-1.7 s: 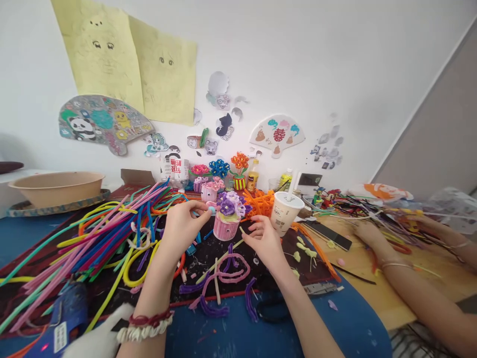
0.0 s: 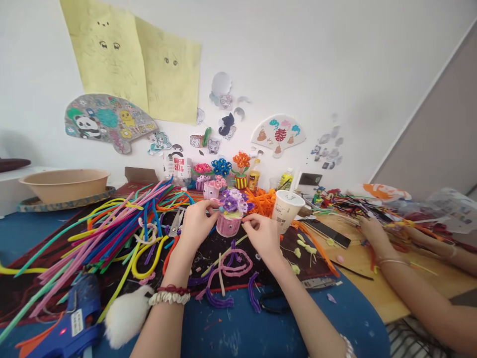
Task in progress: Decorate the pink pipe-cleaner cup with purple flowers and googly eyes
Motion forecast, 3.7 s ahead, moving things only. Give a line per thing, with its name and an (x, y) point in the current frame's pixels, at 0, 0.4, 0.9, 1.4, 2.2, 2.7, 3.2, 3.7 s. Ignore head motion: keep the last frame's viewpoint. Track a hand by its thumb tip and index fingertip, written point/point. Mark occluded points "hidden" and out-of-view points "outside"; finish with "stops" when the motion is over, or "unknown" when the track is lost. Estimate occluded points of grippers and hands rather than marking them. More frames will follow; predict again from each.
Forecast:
left hand: (223, 209)/(218, 209) (222, 210)/(217, 211) (225, 211)/(219, 209) (223, 209)/(218, 209) (229, 213)/(222, 215) (262, 248)/(260, 250) (249, 212)/(250, 217) (233, 201)/(234, 204)
right hand: (248, 223)/(243, 223) (252, 222)/(246, 222) (252, 221)/(248, 223) (296, 216)/(290, 209) (286, 213)/(280, 210) (289, 215)/(282, 209) unknown

